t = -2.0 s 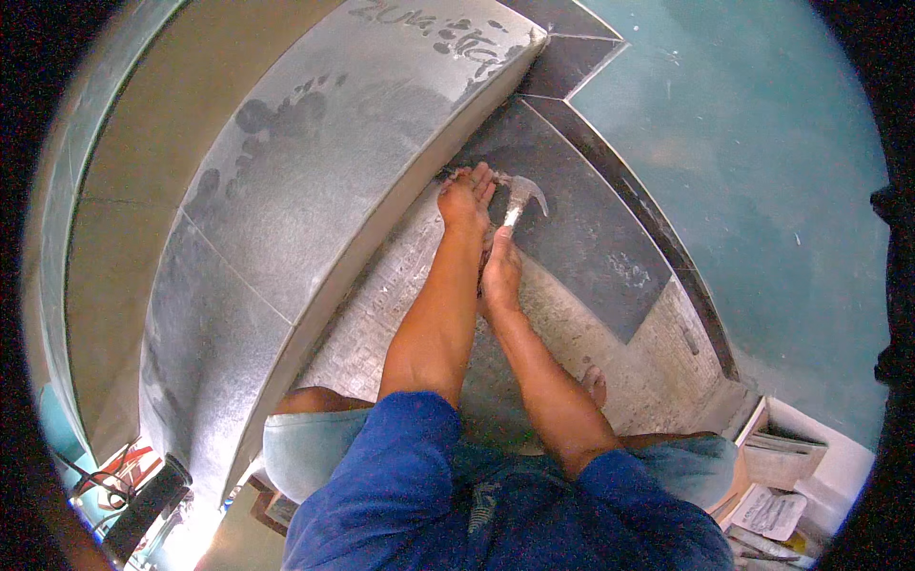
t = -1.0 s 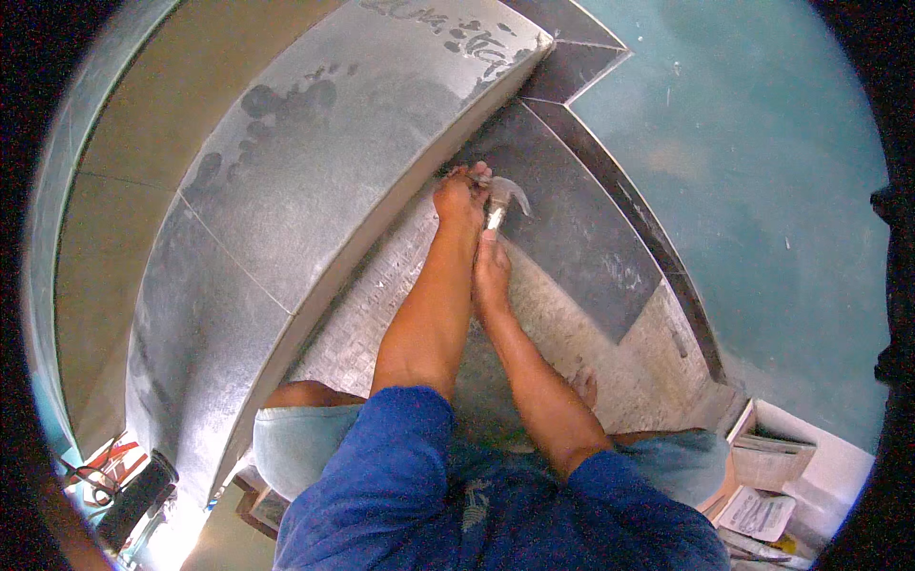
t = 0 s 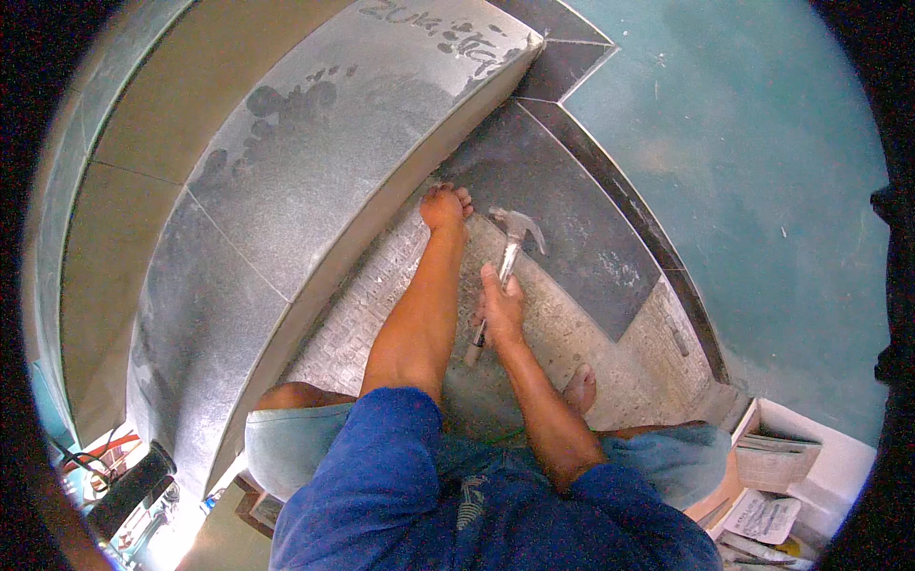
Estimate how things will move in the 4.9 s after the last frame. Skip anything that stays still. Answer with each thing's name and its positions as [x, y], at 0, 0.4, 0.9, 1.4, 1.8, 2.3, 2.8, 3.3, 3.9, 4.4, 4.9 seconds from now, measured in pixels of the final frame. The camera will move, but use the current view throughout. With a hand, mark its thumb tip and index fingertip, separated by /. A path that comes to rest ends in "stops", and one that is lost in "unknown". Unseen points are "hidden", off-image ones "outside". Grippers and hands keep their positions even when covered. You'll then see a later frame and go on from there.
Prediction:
claw hammer with metal handle: [503, 271] [626, 333] [620, 359] [609, 352] [613, 352] [612, 351] [613, 353] [605, 336] [490, 232] stops
right hand: [488, 267]/[491, 283] [629, 310]/[632, 319] [625, 342]/[624, 344] [614, 337]/[610, 335] [620, 336]/[613, 335] [619, 334]/[614, 337] [620, 338]/[614, 336] [639, 315]/[622, 317] [489, 235]/[467, 254] [484, 235]/[462, 254] [485, 234]/[458, 251]

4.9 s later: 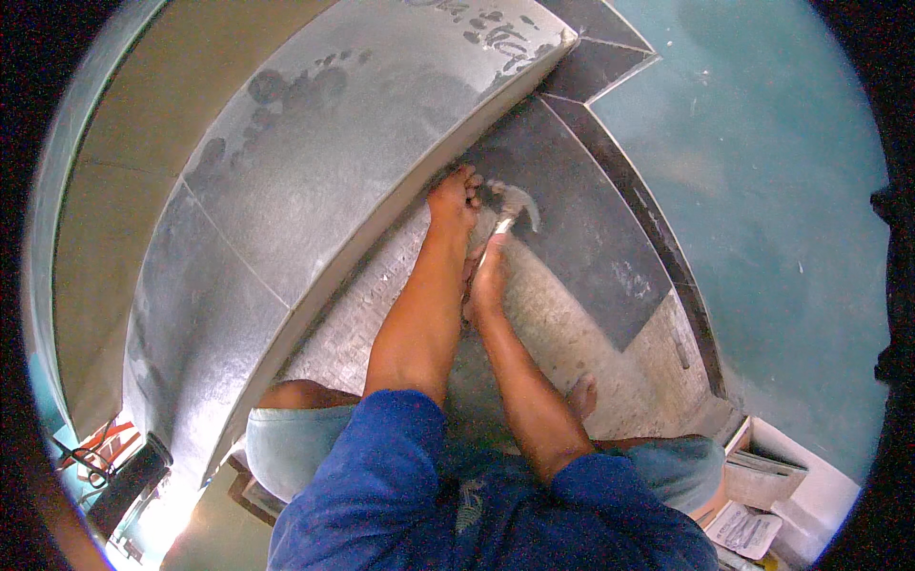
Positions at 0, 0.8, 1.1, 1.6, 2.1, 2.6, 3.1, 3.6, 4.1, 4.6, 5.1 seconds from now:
claw hammer with metal handle: [497, 237] [498, 239] [487, 241] [488, 235] [488, 236] [492, 235] [517, 296] [500, 314] stops
left hand: [468, 167]/[468, 167] [466, 166]/[466, 166] [467, 165]/[468, 166] [465, 165]/[467, 167] [465, 167]/[464, 166] [466, 163]/[467, 162] [463, 165]/[465, 168] [469, 168]/[477, 174] [483, 179]/[481, 178] stops
right hand: [497, 235]/[468, 250] [500, 236]/[478, 258] [492, 238]/[470, 260] [492, 232]/[472, 254] [489, 234]/[467, 255] [494, 233]/[472, 255] [511, 284]/[508, 303] [490, 318]/[507, 316] [622, 300]/[631, 303] [643, 318]/[635, 332] [633, 271]/[633, 266]

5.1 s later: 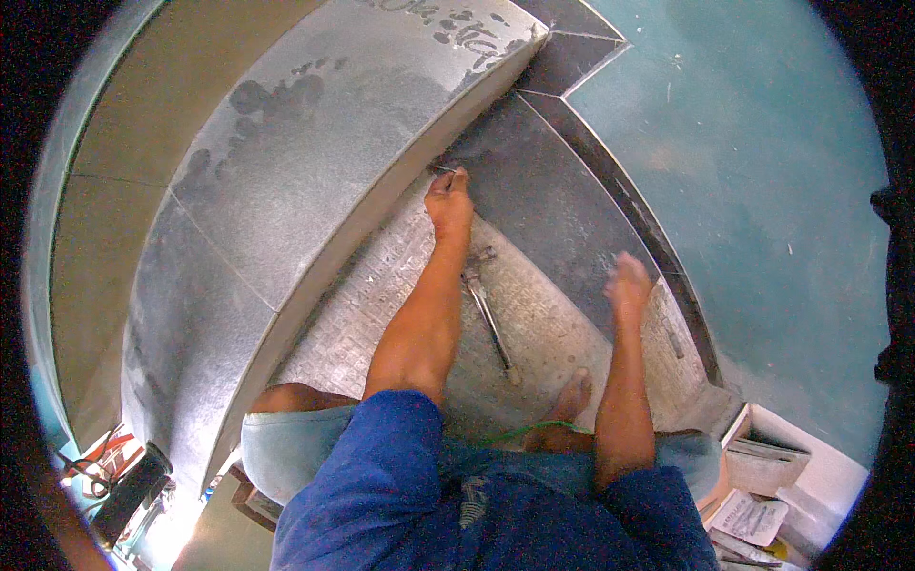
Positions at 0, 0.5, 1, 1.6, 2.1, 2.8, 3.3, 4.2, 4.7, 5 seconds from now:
claw hammer with metal handle: [483, 310] [483, 310] [483, 310] [483, 310] [483, 310] [483, 310] [483, 310] [490, 318] [493, 265] [503, 266]
small metal nail: [446, 170] [443, 172] [444, 172] [443, 173] [439, 171] [437, 173] [441, 173] hidden hidden [541, 64]
left hand: [461, 172]/[464, 177] [446, 173]/[454, 180] [448, 176]/[456, 175] [448, 179]/[454, 175] [449, 178]/[455, 176] [443, 177]/[451, 173] [438, 175]/[445, 174] [481, 170]/[483, 172] [542, 59]/[530, 50] [529, 97]/[515, 95]
right hand: [620, 263]/[621, 258] [454, 171]/[457, 192] [454, 168]/[453, 188] [451, 172]/[455, 185] [445, 172]/[453, 179] [442, 169]/[450, 182] [456, 179]/[465, 189] [481, 328]/[491, 309] [466, 257]/[475, 261] [475, 246]/[474, 260]

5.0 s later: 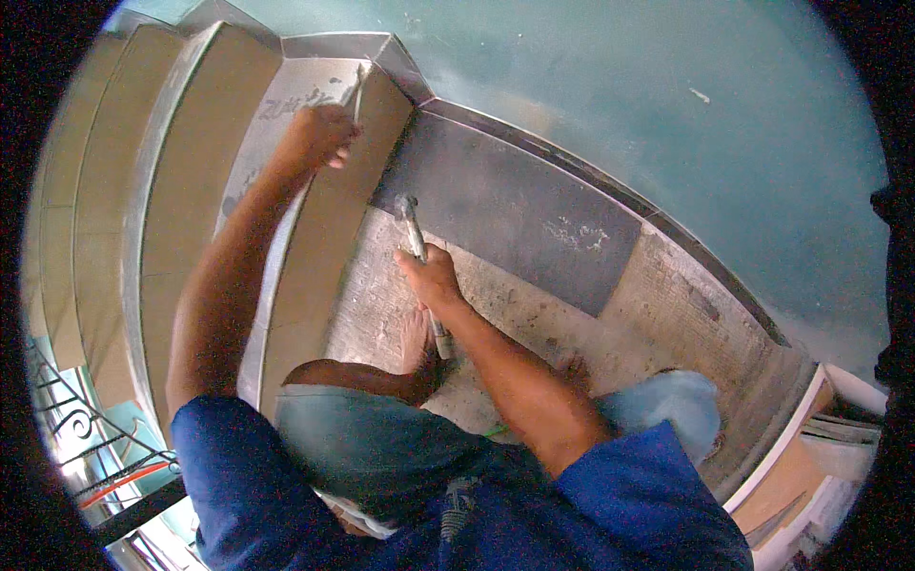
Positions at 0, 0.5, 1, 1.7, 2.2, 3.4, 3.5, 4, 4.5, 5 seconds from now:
claw hammer with metal handle: [423, 264] [469, 231] [430, 181] [421, 161] [418, 163] [429, 157] [431, 156] [427, 155] stops
left hand: [358, 130]/[358, 132] [427, 137]/[432, 140] [425, 133]/[437, 130] stops
right hand: [397, 254]/[409, 266] [466, 230]/[480, 227] [447, 176]/[444, 187] [432, 157]/[430, 173] [431, 157]/[431, 175] [430, 154]/[435, 172] [431, 153]/[437, 171] [430, 148]/[439, 166] [425, 146]/[435, 164] [423, 143]/[436, 161]

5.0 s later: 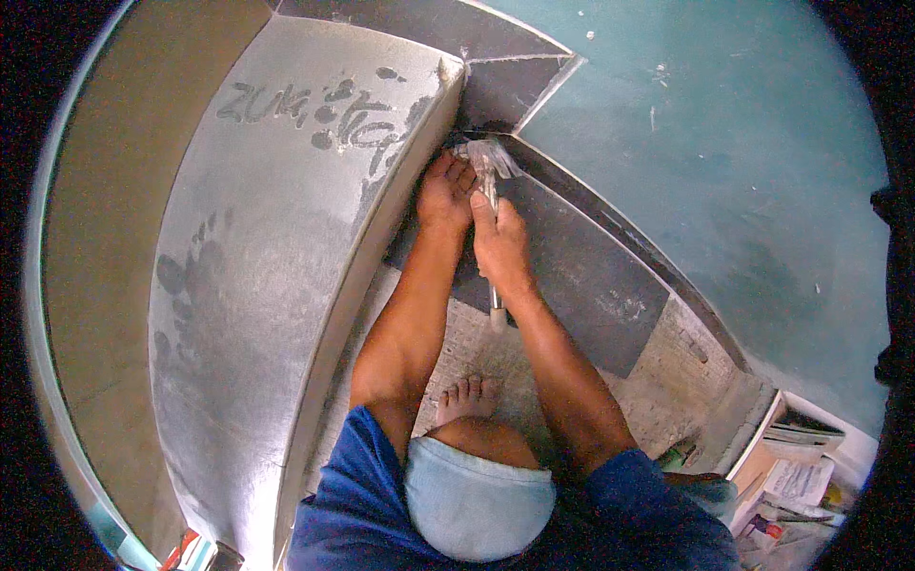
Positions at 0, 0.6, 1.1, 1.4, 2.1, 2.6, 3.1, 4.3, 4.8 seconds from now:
claw hammer with metal handle: [490, 214] [495, 212] [490, 212] [509, 271] [514, 228] [513, 210] [529, 218] [534, 211] [521, 198]
right hand: [482, 193]/[485, 214] [480, 193]/[485, 211] [474, 194]/[481, 210] [498, 260]/[496, 281] [516, 249]/[527, 223] [515, 230]/[523, 206] [527, 230]/[533, 207] [532, 222]/[532, 198] [529, 218]/[528, 189]

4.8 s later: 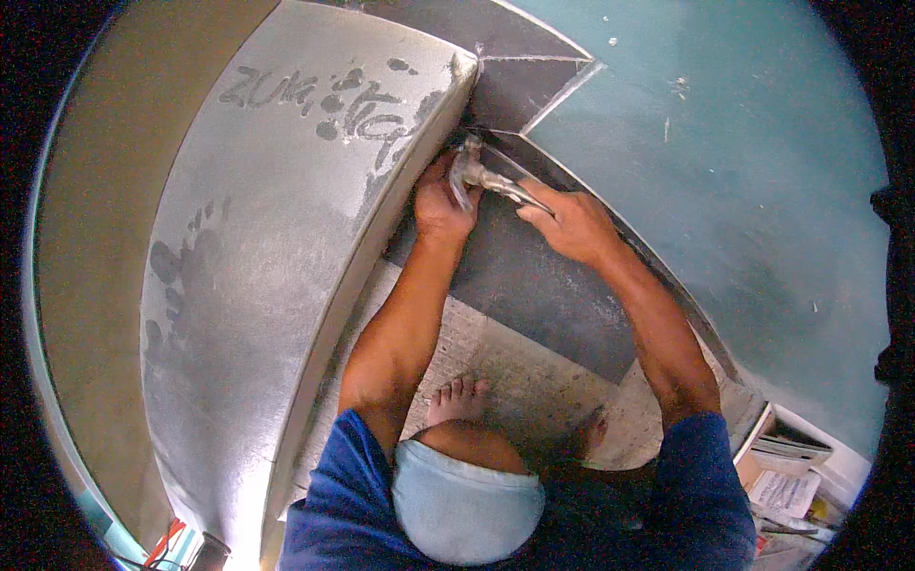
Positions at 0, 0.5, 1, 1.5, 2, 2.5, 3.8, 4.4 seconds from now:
claw hammer with metal handle: [525, 198] [553, 265] [539, 369] [520, 373] [494, 254] [499, 247] [461, 238] [470, 233]
left hand: [445, 166]/[461, 150] [450, 173]/[459, 162] [485, 189]/[470, 156] [483, 198]/[471, 172] [444, 156]/[461, 144] [460, 157]/[468, 144] [461, 157]/[471, 148] [474, 164]/[474, 149]
right hand: [532, 219]/[532, 190] [550, 278]/[552, 250] [537, 381]/[538, 356] [516, 383]/[519, 365] [521, 238]/[491, 263] [523, 220]/[491, 238] [501, 205]/[466, 228] [507, 205]/[468, 229]

